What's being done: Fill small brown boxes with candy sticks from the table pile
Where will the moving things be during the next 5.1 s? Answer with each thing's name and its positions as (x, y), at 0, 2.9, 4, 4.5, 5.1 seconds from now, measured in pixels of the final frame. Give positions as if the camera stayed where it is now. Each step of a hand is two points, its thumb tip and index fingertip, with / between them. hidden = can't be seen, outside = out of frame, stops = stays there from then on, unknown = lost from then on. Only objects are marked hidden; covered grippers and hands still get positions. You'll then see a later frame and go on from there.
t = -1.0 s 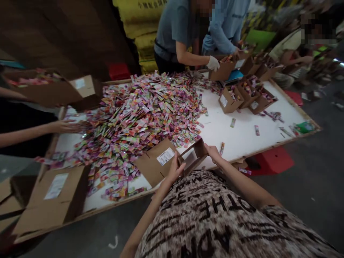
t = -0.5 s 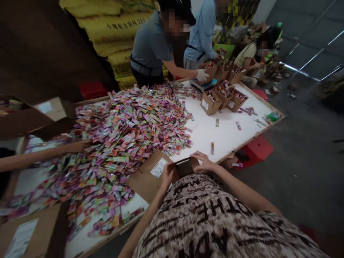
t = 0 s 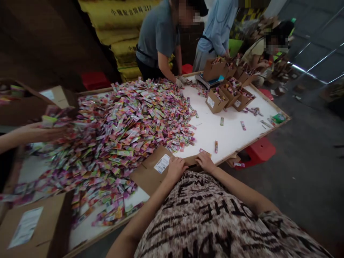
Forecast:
small brown cardboard box: (192, 161) (189, 136) (188, 137) (189, 134) (190, 135)
left hand: (187, 166)/(185, 165) (184, 143)/(184, 137) (179, 133)/(174, 132) (179, 134)/(178, 133) (180, 132)/(180, 133)
right hand: (196, 160)/(195, 161) (188, 142)/(184, 141) (197, 139)/(199, 128) (197, 128)/(196, 129) (204, 125)/(202, 123)

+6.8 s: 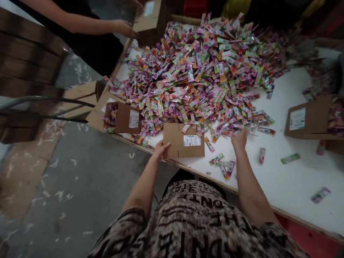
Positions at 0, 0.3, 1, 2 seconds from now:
small brown cardboard box: (184, 140) (181, 142) (186, 151) (183, 158)
left hand: (172, 143)/(168, 143) (162, 138)/(161, 134) (175, 143)/(169, 131) (175, 149)/(177, 145)

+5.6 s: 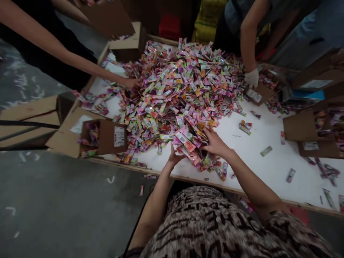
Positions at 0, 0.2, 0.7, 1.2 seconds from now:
small brown cardboard box: (191, 152) (185, 154) (187, 147) (189, 144)
bunch of candy sticks: (191, 142) (186, 145) (194, 150) (187, 141)
right hand: (202, 147)/(199, 130) (194, 154)/(188, 146) (198, 159)/(194, 149) (183, 149)/(182, 146)

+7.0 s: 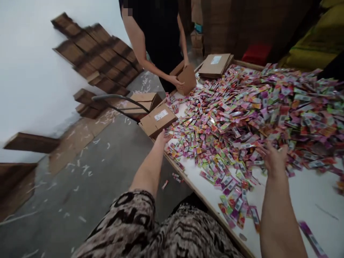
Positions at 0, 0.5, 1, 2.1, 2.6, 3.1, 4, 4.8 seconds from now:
small brown cardboard box: hidden hidden hidden (192, 155) (237, 209) (254, 221) (266, 248) (270, 253)
stack of flattened brown boxes: (158, 120) (156, 116) (165, 132) (187, 160) (191, 154) stops
right hand: (263, 144)/(277, 141) (246, 182)/(251, 184) (226, 183)/(223, 175) (206, 176)/(210, 171) (305, 209)/(282, 197) (290, 257)/(284, 247) outside/(299, 256) (279, 257)/(271, 251)

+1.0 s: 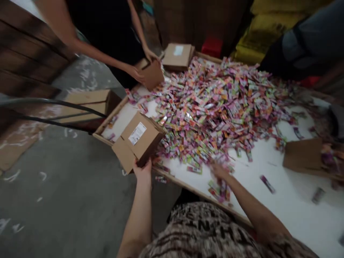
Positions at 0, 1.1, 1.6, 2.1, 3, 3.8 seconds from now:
small brown cardboard box: hidden (177, 158) (228, 192) (241, 196) (251, 211) (254, 213)
stack of flattened brown boxes: (138, 141) (172, 164) (174, 156) stops
left hand: (137, 157)/(140, 154) (159, 167)/(156, 163) (211, 189)/(209, 185) unknown
right hand: (213, 173)/(208, 166) (195, 174)/(197, 167) (269, 172)/(254, 169) (266, 210)/(261, 204) (271, 227)/(270, 205) (259, 212)/(254, 210)

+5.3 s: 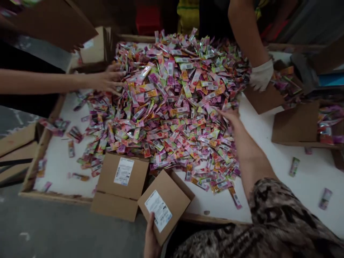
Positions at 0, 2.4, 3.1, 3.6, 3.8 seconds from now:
small brown cardboard box: (164, 205) (157, 202) (179, 212) (177, 207) (176, 194)
bunch of candy sticks: hidden (157, 196) (182, 203) (183, 203) (179, 189)
left hand: (154, 210)/(157, 205) (160, 214)/(154, 185) (167, 201)/(168, 198) unknown
right hand: (217, 108)/(224, 107) (170, 213)/(166, 191) (202, 217)/(196, 201) (198, 215)/(195, 201) (185, 196)/(181, 186)

